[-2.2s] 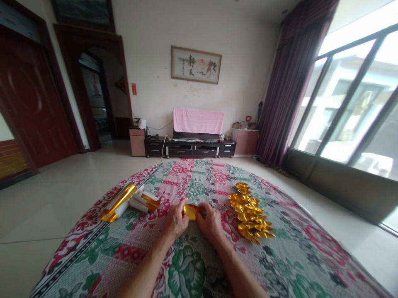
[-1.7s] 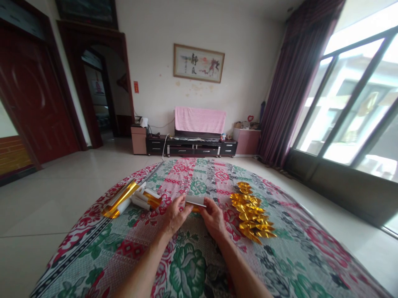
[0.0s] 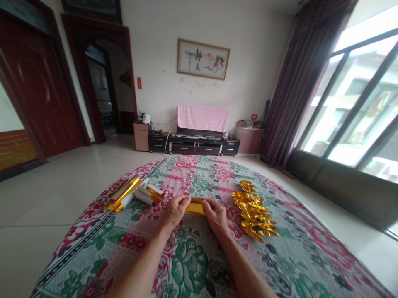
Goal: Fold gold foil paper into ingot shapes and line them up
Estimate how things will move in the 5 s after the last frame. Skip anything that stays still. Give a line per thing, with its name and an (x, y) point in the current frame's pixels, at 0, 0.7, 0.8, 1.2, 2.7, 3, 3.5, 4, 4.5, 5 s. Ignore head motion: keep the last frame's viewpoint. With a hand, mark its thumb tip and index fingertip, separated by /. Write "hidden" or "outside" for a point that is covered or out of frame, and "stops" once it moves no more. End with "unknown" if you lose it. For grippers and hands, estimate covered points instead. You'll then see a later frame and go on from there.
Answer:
left hand: (190, 198)/(191, 202) (189, 200)/(191, 202) (189, 201)/(191, 204) (189, 203)/(190, 209) (190, 212)/(191, 207) (189, 214)/(191, 208) (187, 217)/(191, 209) (182, 217)/(191, 210) (180, 215)/(191, 208) (197, 215)/(192, 210)
right hand: (204, 201)/(201, 206) (206, 203)/(203, 205) (205, 204)/(202, 206) (205, 207)/(201, 209) (200, 216)/(201, 211) (200, 217)/(201, 211) (204, 217)/(201, 211) stops

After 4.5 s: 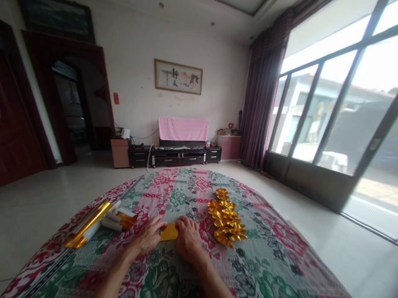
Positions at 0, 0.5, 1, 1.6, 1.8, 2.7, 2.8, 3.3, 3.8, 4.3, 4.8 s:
left hand: (154, 235)/(167, 226) (172, 232)/(167, 228) (165, 236)/(167, 227) (158, 238)/(167, 227) (153, 240)/(166, 223) (160, 230)/(166, 231) (161, 229)/(166, 230) (156, 234)/(166, 227) (165, 229)/(169, 228) stops
right hand: (181, 232)/(175, 228) (179, 233)/(175, 228) (181, 232)/(175, 229) (178, 234)/(175, 229) (179, 234)/(175, 228) (174, 238)/(175, 222) (176, 236)/(174, 225) (176, 233)/(174, 233) (178, 229)/(175, 231) (180, 226)/(177, 224) (180, 225)/(180, 219)

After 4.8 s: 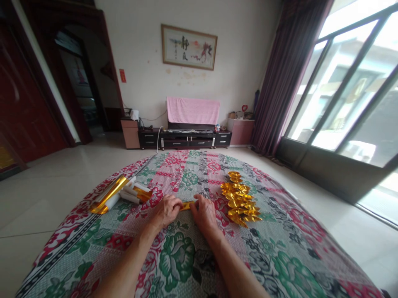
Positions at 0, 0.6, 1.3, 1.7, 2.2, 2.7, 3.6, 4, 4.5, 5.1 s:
left hand: (179, 205)/(182, 208) (178, 205)/(182, 207) (178, 204)/(182, 207) (178, 204)/(182, 207) (178, 205)/(182, 207) (177, 204)/(181, 196) (178, 204)/(181, 197) (179, 203)/(181, 202) (179, 202)/(179, 204) (178, 202)/(178, 206)

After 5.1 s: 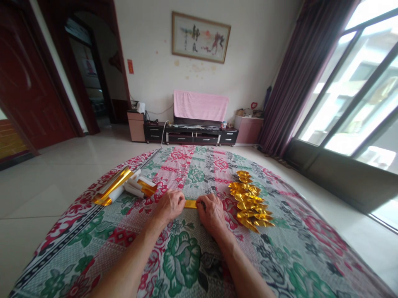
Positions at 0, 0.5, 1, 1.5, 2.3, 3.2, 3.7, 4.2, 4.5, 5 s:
left hand: (183, 199)/(183, 203) (183, 199)/(183, 202) (183, 199)/(183, 203) (183, 198)/(183, 202) (183, 199)/(183, 202) (184, 199)/(184, 203) (186, 200)/(188, 195) (186, 200)/(186, 201) (186, 200)/(186, 201) (189, 199)/(190, 201)
right hand: (200, 203)/(198, 203) (200, 203)/(198, 204) (196, 203)/(198, 205) (199, 204)/(198, 203) (208, 205)/(202, 201) (203, 204)/(200, 203) (204, 200)/(202, 200) (202, 200)/(198, 197) (203, 200)/(198, 200) (206, 203)/(202, 199)

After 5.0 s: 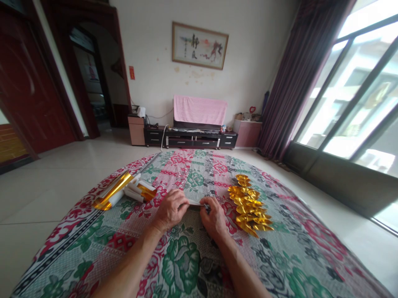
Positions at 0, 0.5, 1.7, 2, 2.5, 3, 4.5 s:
left hand: (188, 203)/(190, 205) (186, 198)/(190, 198) (192, 204)/(193, 204) (191, 204)/(192, 204) (191, 204)/(192, 195) (190, 203)/(192, 196) (186, 202)/(191, 204)
right hand: (205, 207)/(201, 203) (205, 203)/(203, 194) (209, 200)/(205, 196) (203, 203)/(203, 197) (204, 203)/(203, 200) (203, 203)/(202, 201) (203, 204)/(199, 206)

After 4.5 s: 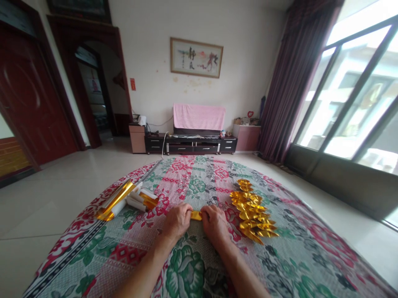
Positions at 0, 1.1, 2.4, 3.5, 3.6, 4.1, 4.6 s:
left hand: (189, 210)/(193, 212) (187, 214)/(193, 217) (184, 218)/(192, 216) (184, 217)/(192, 216) (184, 217)/(192, 217) (183, 216)/(192, 206) (190, 214)/(195, 213)
right hand: (205, 211)/(201, 214) (205, 213)/(200, 216) (205, 215)/(201, 215) (209, 215)/(202, 216) (208, 215)/(202, 217) (204, 220)/(202, 214) (205, 215)/(202, 215)

